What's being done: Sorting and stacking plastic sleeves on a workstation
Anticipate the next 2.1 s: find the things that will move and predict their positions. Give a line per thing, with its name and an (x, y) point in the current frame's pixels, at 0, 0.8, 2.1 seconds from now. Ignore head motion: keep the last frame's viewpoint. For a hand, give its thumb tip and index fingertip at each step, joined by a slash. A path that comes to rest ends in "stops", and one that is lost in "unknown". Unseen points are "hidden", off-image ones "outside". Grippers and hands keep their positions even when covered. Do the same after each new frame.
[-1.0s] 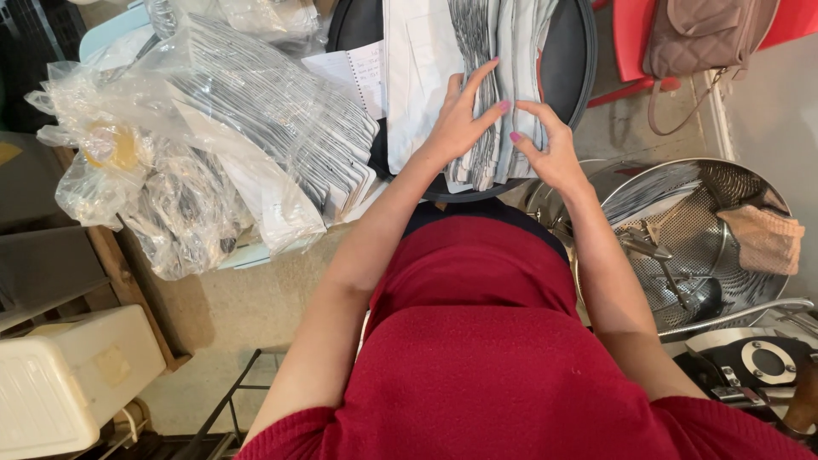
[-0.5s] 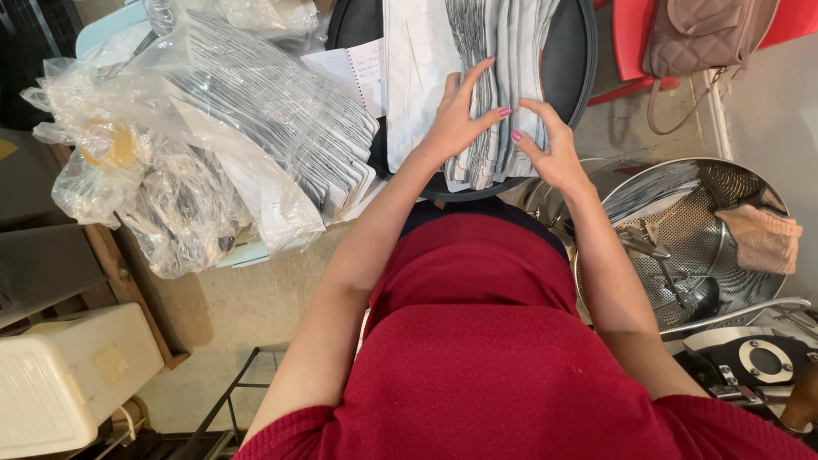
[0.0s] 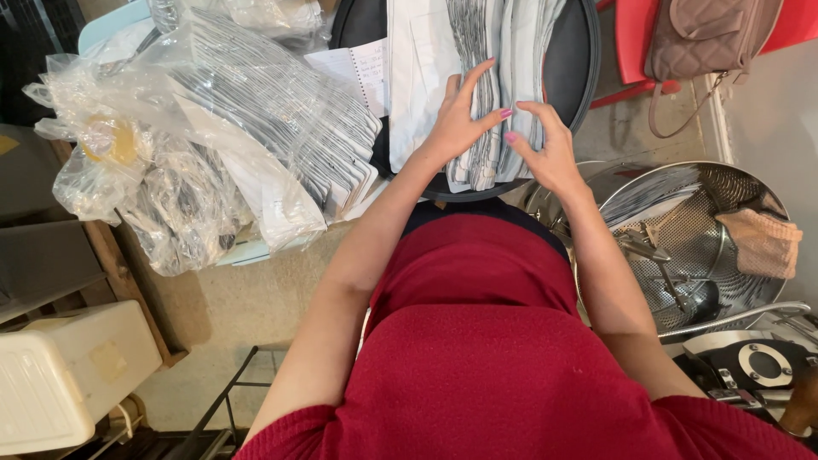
left hand: (509, 109)/(495, 59) (496, 94)/(500, 55) (499, 94)/(502, 51)
right hand: (508, 133)/(517, 106) (506, 134)/(505, 115) (528, 125)/(527, 115)

